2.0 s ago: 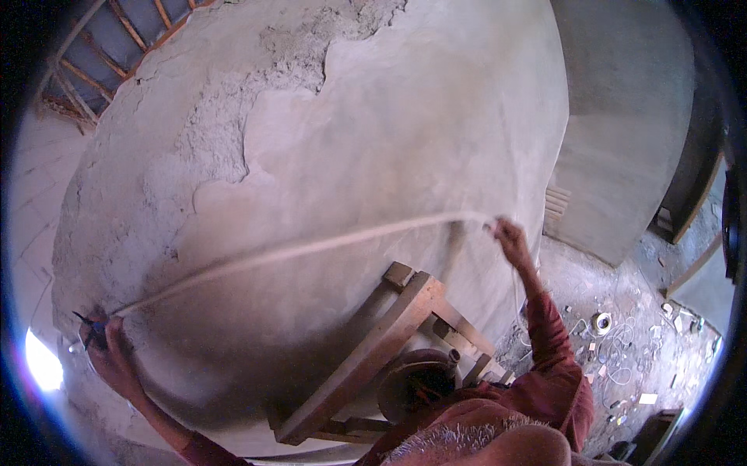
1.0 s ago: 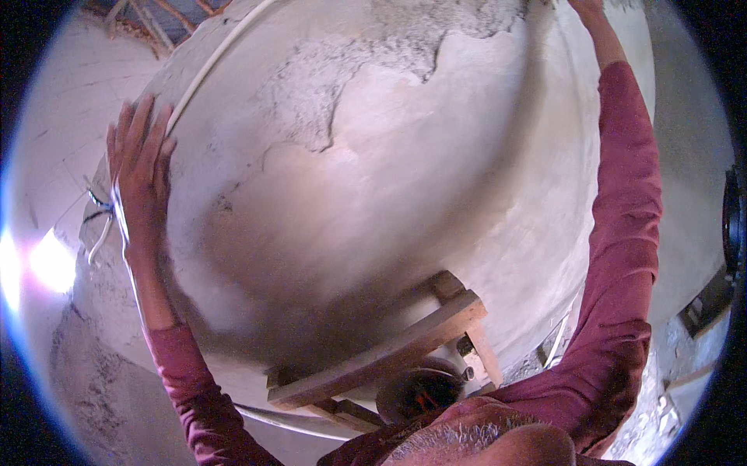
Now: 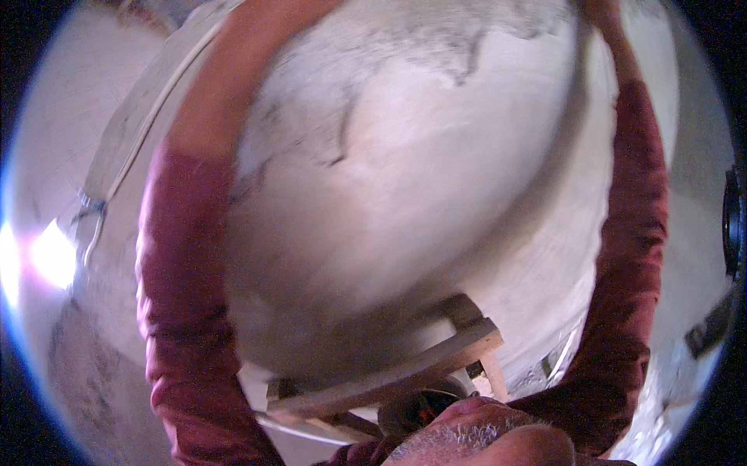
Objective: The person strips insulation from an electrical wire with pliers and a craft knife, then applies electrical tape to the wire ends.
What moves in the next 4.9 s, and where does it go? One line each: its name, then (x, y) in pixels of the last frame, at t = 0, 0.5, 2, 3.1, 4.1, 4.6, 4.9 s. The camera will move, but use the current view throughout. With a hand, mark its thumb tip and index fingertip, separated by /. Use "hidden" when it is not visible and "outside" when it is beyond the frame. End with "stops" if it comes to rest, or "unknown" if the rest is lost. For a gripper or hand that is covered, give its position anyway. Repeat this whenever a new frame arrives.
white electrical cable: (187, 64) (223, 65) outside outside (229, 337) (282, 379) (284, 359)
left hand: outside outside outside outside (370, 260)/(360, 245) (417, 273)/(412, 263) (431, 279)/(423, 272)

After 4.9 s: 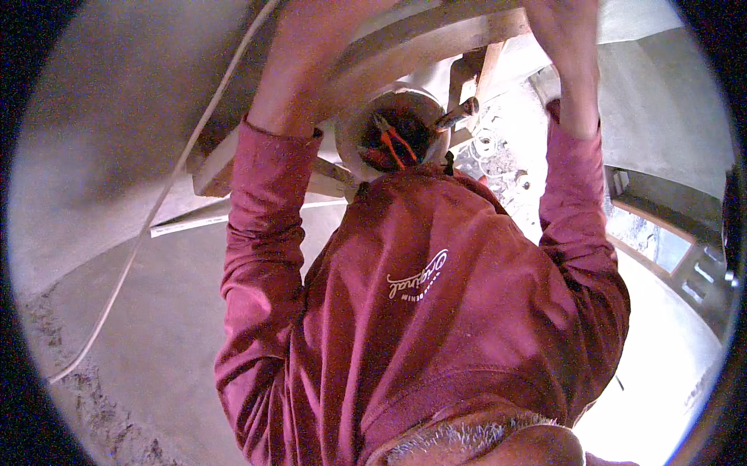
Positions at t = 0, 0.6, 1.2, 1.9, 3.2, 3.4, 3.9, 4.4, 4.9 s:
white electrical cable: (193, 142) (209, 131) (212, 128) (205, 147) (228, 137) (235, 130) (238, 125) (234, 124) (231, 124)
orange-handled pliers: (389, 136) (389, 136) (390, 138) (494, 170) (583, 140) (595, 136) (597, 127) (590, 115) (589, 113)
left hand: outside outside outside outside (561, 25)/(546, 11) (565, 39)/(551, 24) (562, 38)/(544, 25) (561, 37)/(542, 23) (556, 33)/(537, 20)
right hand: outside (371, 152)/(382, 114) (364, 144)/(380, 113) (466, 189)/(465, 166) (520, 134)/(520, 106) (525, 122)/(521, 99) (530, 111)/(531, 90) (533, 98)/(526, 83) (535, 100)/(527, 81)

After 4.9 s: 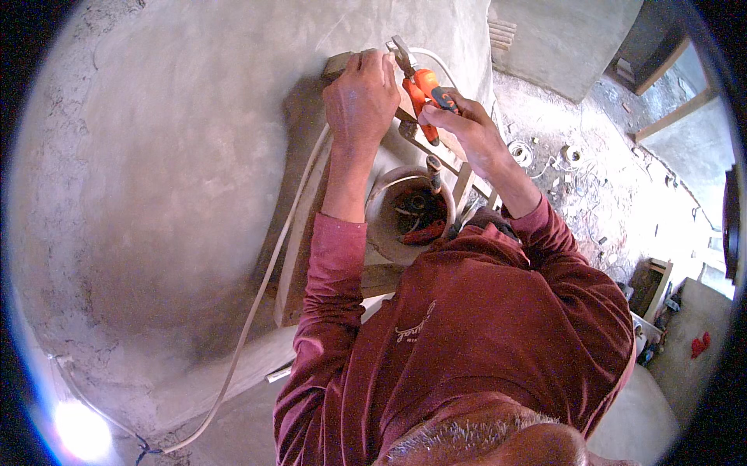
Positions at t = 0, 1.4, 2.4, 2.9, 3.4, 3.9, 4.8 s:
white electrical cable: (271, 266) (259, 250) (259, 243) (255, 235) (265, 236) (268, 252) (265, 211)
orange-handled pliers: (420, 89) (423, 85) (423, 87) (426, 101) (423, 103) (412, 97) (435, 102)
left hand: (392, 57)/(379, 62) (391, 65)/(386, 67) (393, 62)/(388, 58) (395, 62)/(392, 63) (396, 67)/(391, 72) (392, 75)/(382, 84) (419, 71)/(409, 76)
right hand: (427, 110)/(422, 102) (427, 102)/(424, 93) (413, 112)/(406, 90) (427, 135)/(413, 122) (428, 142)/(417, 122) (429, 117)/(406, 105) (430, 127)/(414, 115)

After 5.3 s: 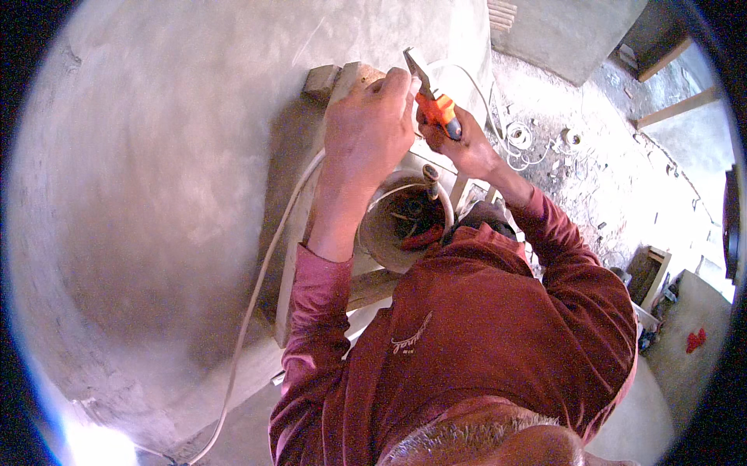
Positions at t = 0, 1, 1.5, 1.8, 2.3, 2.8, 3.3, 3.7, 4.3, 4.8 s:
white electrical cable: (259, 277) (257, 314) (251, 349) (246, 348) (250, 328) (250, 338) (244, 394) (225, 404) (199, 452) (195, 457)
orange-handled pliers: (437, 107) (562, 59) (480, 166) (415, 220) stops
red craft knife: (420, 239) (420, 239) (420, 239) (420, 239) (423, 231) (426, 222) (430, 210) (300, 57) (248, 148) (201, 57)
left hand: (416, 89)/(406, 86) (352, 67)/(351, 59) (271, 161)/(274, 142) (285, 171)/(284, 163) (301, 159)/(298, 143) (294, 171)/(273, 147) (187, 198)/(173, 184) (213, 181)/(203, 166) (177, 207)/(176, 173) (104, 197)/(99, 178)
right hand: (424, 131)/(419, 119) (552, 62)/(542, 53) (489, 189)/(471, 167) (433, 240)/(428, 217) (407, 237)/(402, 226) (402, 237)/(397, 229) (437, 236)/(430, 217) (271, 88)/(211, 45) (249, 100)/(215, 101) (225, 72)/(164, 77)

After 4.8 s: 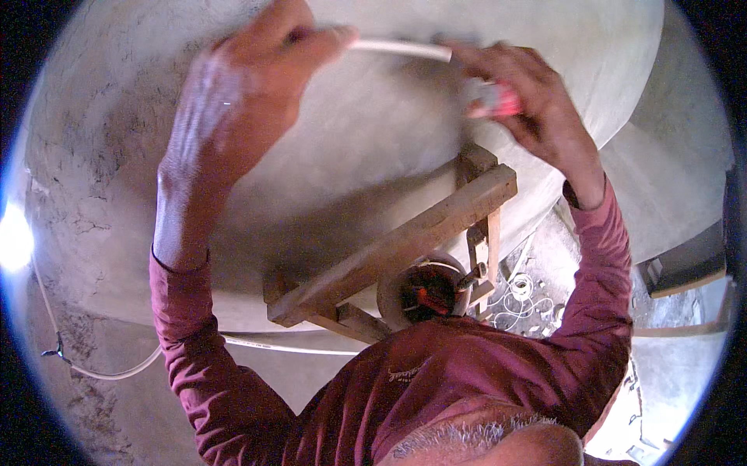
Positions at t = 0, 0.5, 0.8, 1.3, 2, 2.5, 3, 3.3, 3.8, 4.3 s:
white electrical cable: (152, 356) (163, 320) (175, 317) (169, 321) (171, 307) (166, 294) (169, 290) (169, 276) (178, 262) (186, 242)
red craft knife: (496, 101) (575, 111) (542, 110) (454, 32) (459, 19) (400, 20) (392, 22) (390, 28) (399, 34) (426, 39)
left hand: (324, 71)/(335, 54) (312, 49)/(358, 30) (311, 58)/(349, 28) (318, 59)/(353, 31) (298, 58)/(328, 32) (306, 47)/(312, 29) (314, 43)/(318, 31) (312, 40)/(310, 30) (311, 40)/(309, 29) (323, 41)/(318, 24)
right hand: (476, 112)/(459, 73) (572, 87)/(562, 99) (537, 108)/(532, 112) (436, 43)/(443, 26) (447, 33)/(455, 20) (424, 39)/(422, 25) (416, 35)/(426, 22) (419, 43)/(431, 30) (413, 41)/(427, 29) (442, 54)/(433, 28)

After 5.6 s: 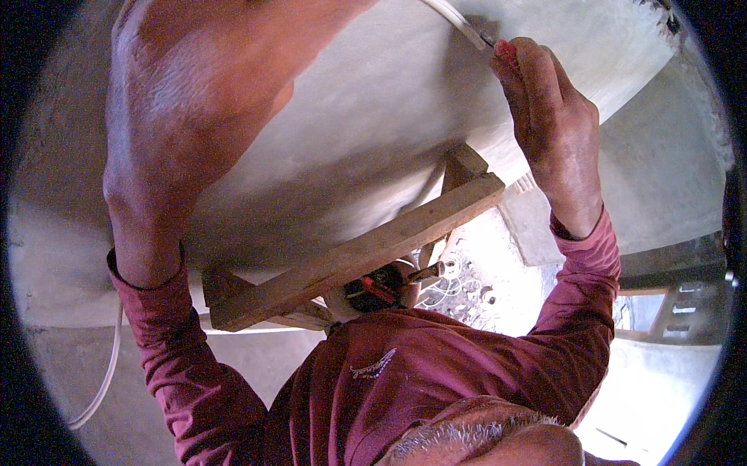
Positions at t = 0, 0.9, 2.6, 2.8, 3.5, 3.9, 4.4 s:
white electrical cable: (118, 326) (127, 316) hidden hidden (226, 338) (232, 335) (234, 336)
orange-handled pliers: (373, 288) (373, 288) (373, 288) (373, 288) (370, 283) (367, 280) (394, 305)
red craft knife: (504, 52) (509, 72) (399, 279) hidden hidden hidden hidden
right hand: (502, 76)/(508, 48) (504, 85)/(516, 69) (403, 293)/(394, 279) (367, 278)/(358, 264) (355, 275)/(350, 264) (370, 275)/(363, 268) (399, 313)/(393, 287)

